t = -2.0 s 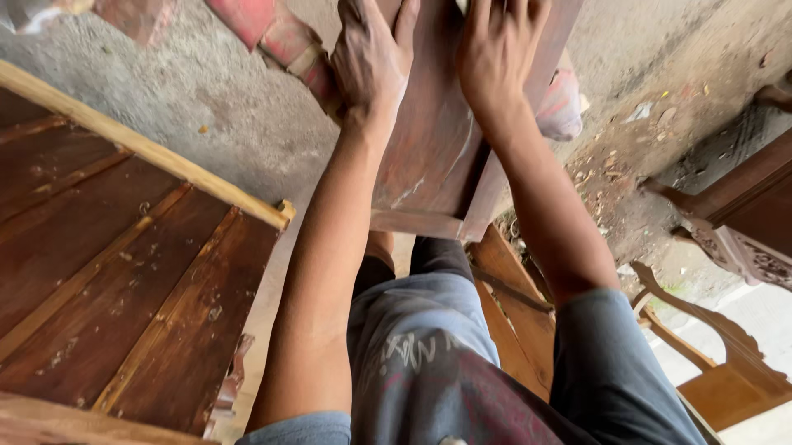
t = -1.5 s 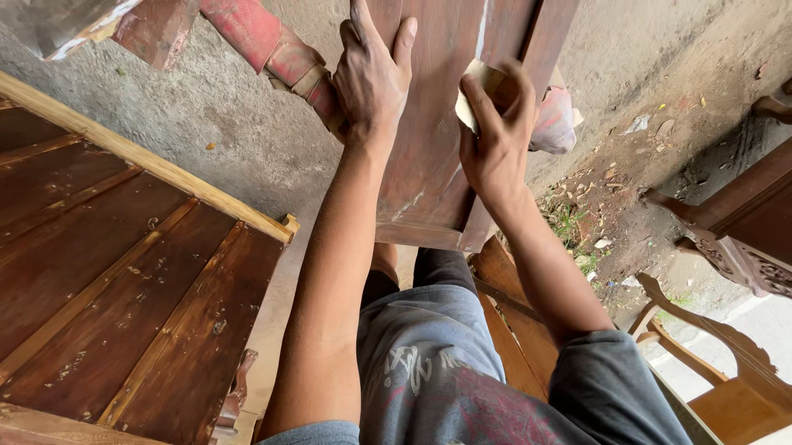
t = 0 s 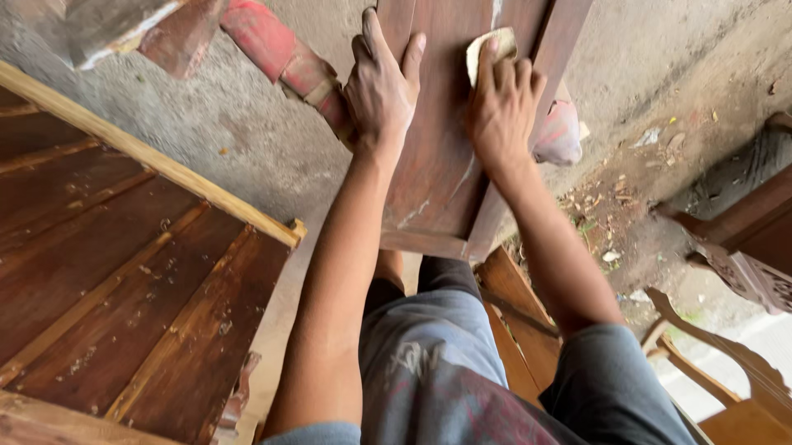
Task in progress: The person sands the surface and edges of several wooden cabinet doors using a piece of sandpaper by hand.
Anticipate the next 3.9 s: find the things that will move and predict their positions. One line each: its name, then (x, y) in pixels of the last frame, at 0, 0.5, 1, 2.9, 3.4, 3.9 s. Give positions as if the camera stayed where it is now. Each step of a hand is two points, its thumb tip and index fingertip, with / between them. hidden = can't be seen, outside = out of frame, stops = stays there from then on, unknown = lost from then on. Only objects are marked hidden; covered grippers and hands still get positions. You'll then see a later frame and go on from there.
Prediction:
wooden cabinet door: (453, 99) (453, 105) (454, 99) (452, 106) (458, 123) (470, 120)
folded piece of sandpaper: (488, 52) (495, 27) (488, 24) (444, 204) (460, 254) (487, 197)
left hand: (421, 37)/(365, 8) (417, 44)/(363, 15) (420, 37)/(365, 7) (415, 39)/(367, 23) (418, 46)/(384, 54) (426, 53)/(376, 27)
right hand: (489, 69)/(493, 23) (498, 68)/(489, 19) (501, 50)/outside (462, 196)/(450, 175) (475, 252)/(463, 223) (492, 211)/(499, 179)

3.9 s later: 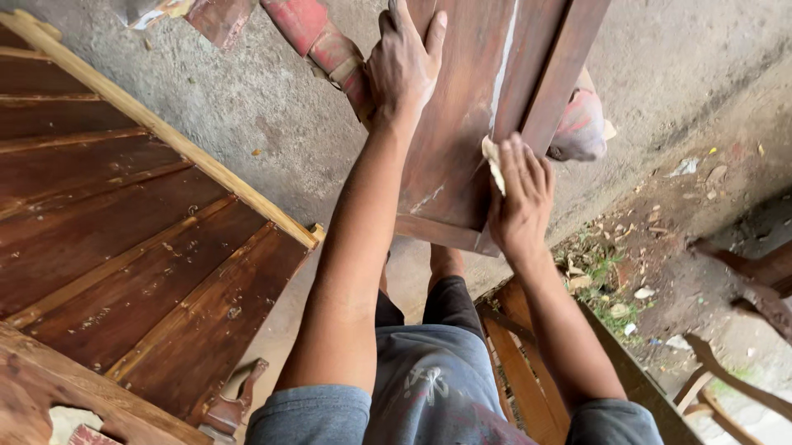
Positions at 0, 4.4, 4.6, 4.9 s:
wooden cabinet door: (483, 87) (467, 105) stops
folded piece of sandpaper: (494, 161) hidden hidden (491, 77)
left hand: (441, 15)/outside (426, 32)/(410, 41) (430, 35)/(410, 40) (432, 27)/(409, 29)

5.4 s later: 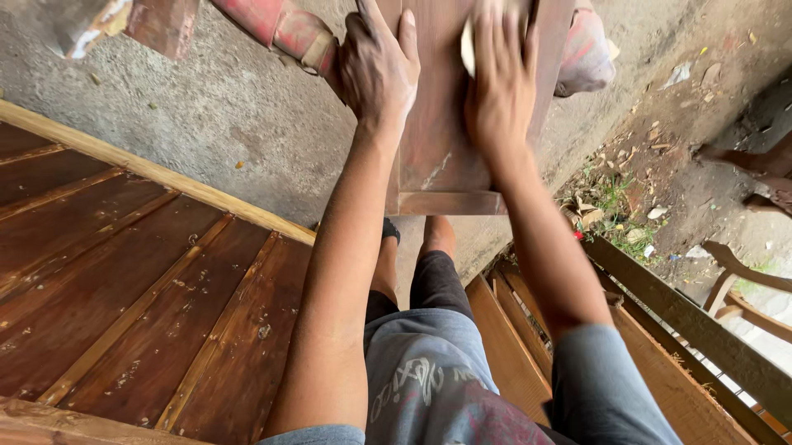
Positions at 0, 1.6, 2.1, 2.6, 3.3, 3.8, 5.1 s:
wooden cabinet door: (458, 68) (453, 61) (439, 34) outside outside outside (443, 15)
folded piece of sandpaper: (474, 42) hidden outside (463, 19) outside outside outside
left hand: (408, 10)/outside (400, 6)/outside outside outside outside outside (380, 8)/outside

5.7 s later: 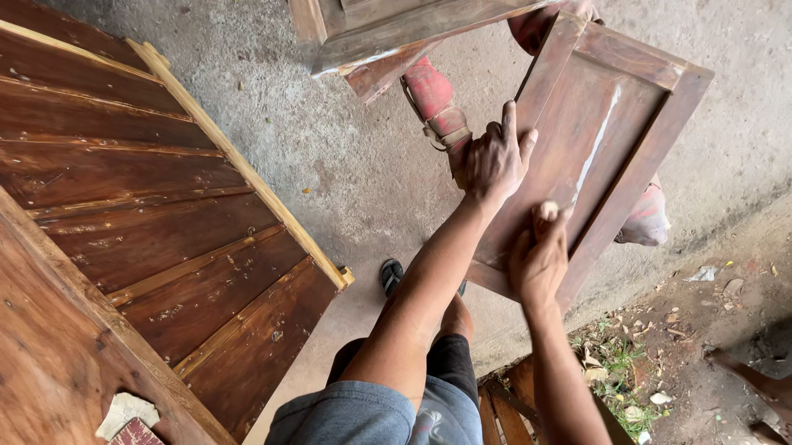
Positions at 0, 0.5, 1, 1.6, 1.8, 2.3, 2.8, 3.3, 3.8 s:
folded piece of sandpaper: (547, 213) (571, 132) (582, 82) hidden hidden hidden (632, 111) (556, 185) (492, 249)
left hand: (532, 132)/(506, 100) (525, 128)/(508, 104) (525, 127)/(512, 104) (520, 120)/(509, 97) (520, 122)/(508, 100) (517, 121)/(504, 98) (529, 125)/(509, 100) stops
right hand: (524, 226)/(566, 202) (549, 152)/(568, 124) (553, 113)/(560, 89) (525, 195)/(518, 161) (540, 185)/(536, 151) (547, 179)/(554, 150) (600, 150)/(609, 120) (528, 220)/(520, 189) (499, 265)/(486, 241)

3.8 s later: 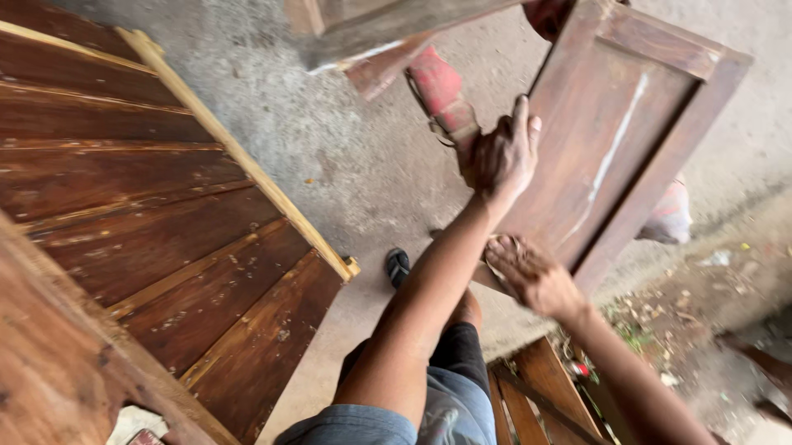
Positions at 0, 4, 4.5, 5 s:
wooden cabinet door: (592, 148) hidden hidden (581, 217)
folded piece of sandpaper: (497, 251) (599, 332) (587, 336) (635, 256)
right hand: (505, 268)/(491, 243) (592, 340)/(618, 332) (570, 349)/(588, 336) (607, 271)/(636, 252)

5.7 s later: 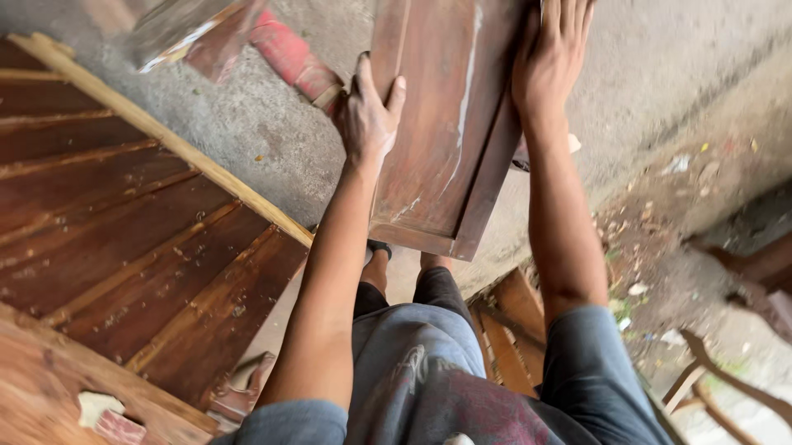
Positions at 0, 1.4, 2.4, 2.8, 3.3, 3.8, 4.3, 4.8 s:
wooden cabinet door: (450, 89) outside outside outside outside outside outside outside
left hand: (397, 78)/(357, 52) (368, 345)/(384, 339) outside outside outside outside outside outside
right hand: (528, 30)/outside (512, 318)/(477, 278) (96, 393)/(105, 300) outside outside outside outside outside

